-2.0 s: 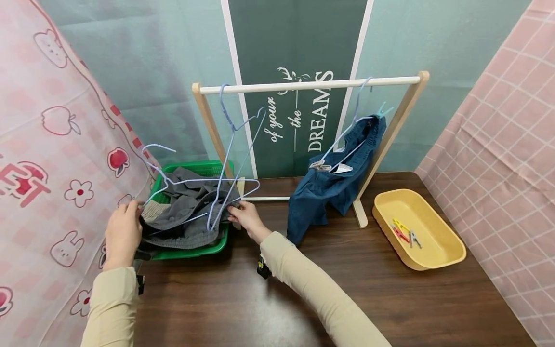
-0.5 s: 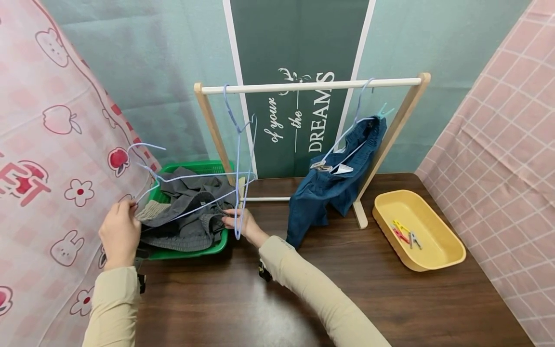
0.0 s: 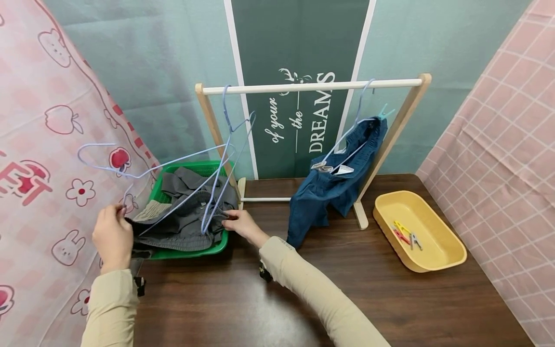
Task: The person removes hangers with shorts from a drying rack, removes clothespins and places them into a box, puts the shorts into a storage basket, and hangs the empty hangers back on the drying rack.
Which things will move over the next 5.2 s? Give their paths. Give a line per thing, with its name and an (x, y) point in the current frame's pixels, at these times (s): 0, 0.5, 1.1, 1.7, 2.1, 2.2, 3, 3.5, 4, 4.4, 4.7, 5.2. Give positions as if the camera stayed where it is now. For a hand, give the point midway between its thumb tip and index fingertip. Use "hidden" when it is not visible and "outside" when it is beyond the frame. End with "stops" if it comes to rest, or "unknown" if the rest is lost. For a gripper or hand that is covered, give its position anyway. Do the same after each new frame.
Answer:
light blue wire hanger: (160, 181) (158, 176) (145, 157) (138, 136) (148, 133) (151, 133) (185, 146) (210, 151) (238, 150) (248, 147) (254, 146) (260, 149)
left hand: (121, 207) (117, 203) (112, 193) (108, 182) (112, 177) (114, 176) (136, 172) (165, 172) (201, 169) (222, 162) (232, 160) (240, 162)
right hand: (226, 218) (233, 217) (246, 200) (259, 165) (305, 129) (329, 118) (413, 110) (405, 113) stops

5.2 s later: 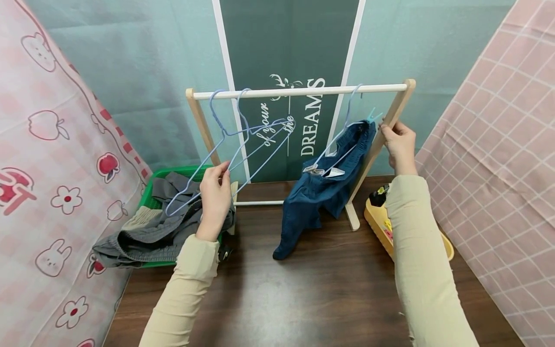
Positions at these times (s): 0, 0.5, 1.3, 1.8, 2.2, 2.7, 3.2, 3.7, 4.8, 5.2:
dark blue shorts: (322, 191) (322, 191) (322, 191) (326, 190) (328, 191) (326, 192) (322, 192) (322, 193) (324, 191) (328, 180)
light blue wire hanger: (340, 147) (340, 147) (340, 147) (341, 147) (343, 147) (341, 146) (339, 148) (341, 148) (342, 145) (330, 129)
teal clothespin: (373, 117) (373, 117) (373, 117) (373, 117) (375, 121) (372, 123) (373, 127) (373, 127) (376, 122) (366, 99)
grey clothespin: (312, 170) (312, 170) (312, 170) (315, 171) (310, 169) (309, 170) (306, 168) (310, 167) (305, 165) (294, 160)
left hand: (232, 166) (234, 167) (299, 183) (312, 183) (305, 178) (308, 178) (305, 175) (307, 174) (307, 179) (301, 175)

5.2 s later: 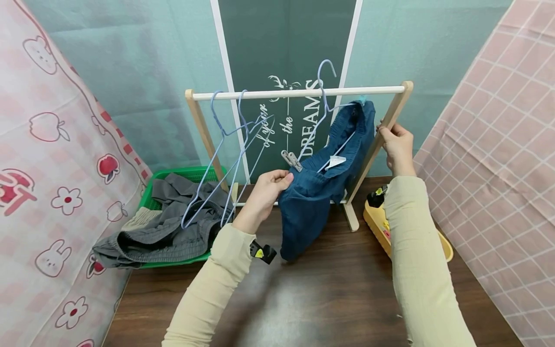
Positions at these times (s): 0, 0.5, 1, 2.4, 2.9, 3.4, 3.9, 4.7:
dark blue shorts: (321, 184) (302, 191) (282, 200) (185, 202) (174, 203) (165, 204) (165, 221) (164, 246)
light blue wire hanger: (323, 134) (311, 140) (288, 145) (125, 151) (103, 156) (81, 162) (107, 176) (132, 196)
teal clothespin: (363, 100) (356, 110) (345, 123) (209, 102) (182, 102) (154, 102) (174, 129) (196, 168)
grey clothespin: (292, 161) (270, 164) (228, 164) (53, 198) (37, 209) (21, 219) (42, 220) (64, 228)
left hand: (298, 177) (272, 177) (229, 176) (60, 209) unknown

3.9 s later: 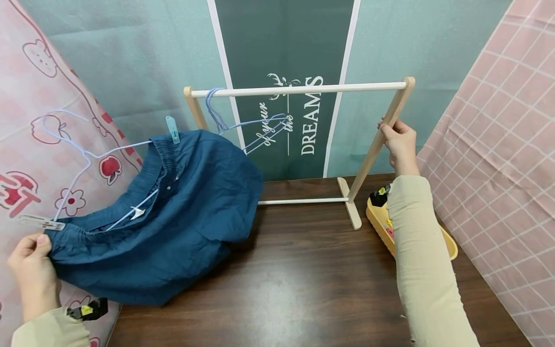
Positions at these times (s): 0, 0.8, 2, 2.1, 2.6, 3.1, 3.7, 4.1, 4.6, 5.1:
dark blue shorts: (165, 222) (165, 247) (169, 254) (169, 255) (170, 259) (164, 255) (150, 214) (137, 204) (158, 231) (155, 236)
light blue wire hanger: (106, 177) (132, 198) (147, 206) (147, 207) (145, 213) (128, 201) (79, 170) (82, 162) (144, 187) (146, 198)
teal clothespin: (173, 129) (195, 169) (206, 181) (205, 182) (199, 185) (182, 169) (119, 114) (126, 97) (196, 153) (193, 165)
grey clothespin: (42, 223) (64, 229) (84, 231) (82, 235) (83, 240) (58, 235) (25, 232) (30, 224) (79, 222) (89, 231)
left hand: (44, 240) (53, 244) (90, 237) (91, 237) (99, 241) (77, 229) (39, 213) (43, 203) (90, 207) (106, 222)

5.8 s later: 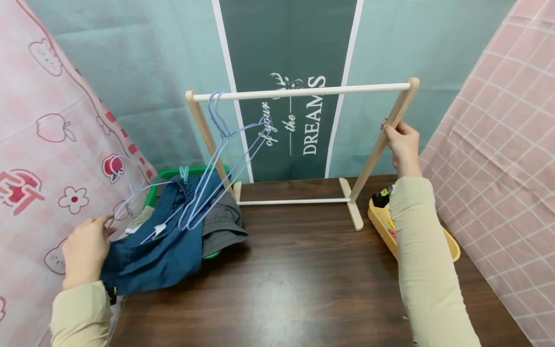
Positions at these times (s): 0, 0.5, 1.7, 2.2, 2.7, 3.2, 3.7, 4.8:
dark blue shorts: (160, 240) (158, 243) (140, 243) (151, 243) (155, 242) stops
light blue wire hanger: (145, 203) (144, 202) (122, 211) (151, 211) (156, 210) (156, 211) (158, 213) (167, 208)
teal clothespin: (184, 174) (187, 170) (191, 176) (215, 187) (217, 189) (217, 189) (219, 191) (227, 196)
left hand: (110, 228) (106, 226) (68, 234) (104, 223) (109, 220) (110, 219) (113, 221) (98, 224)
right hand: (394, 117) (393, 116) (393, 116) (408, 126) (291, 176) (238, 191) (221, 193) (232, 190)

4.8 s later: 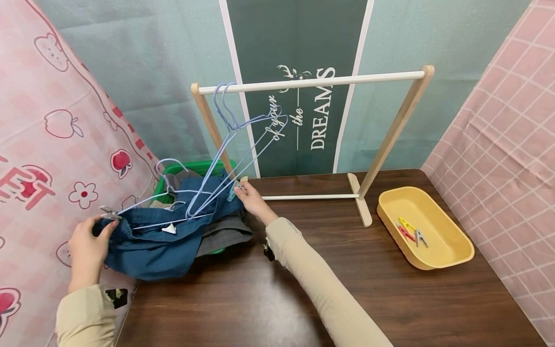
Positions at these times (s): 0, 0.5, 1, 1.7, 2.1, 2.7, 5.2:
dark blue shorts: (165, 236) (166, 235) (166, 235) (167, 235) (166, 236) (167, 236) (156, 220)
light blue wire hanger: (173, 203) (173, 202) (173, 200) (172, 200) (171, 199) (171, 198) (160, 179)
teal clothespin: (233, 192) (235, 193) (238, 190) (274, 175) (310, 172) (363, 181) hidden
grey clothespin: (109, 213) (109, 211) (108, 209) (110, 210) (110, 211) (111, 211) (101, 192)
left hand: (106, 220) (104, 218) (103, 216) (103, 217) (103, 218) (104, 217) (92, 197)
right hand: (238, 186) (242, 186) (250, 183) (286, 169) (323, 167) (379, 176) (399, 219)

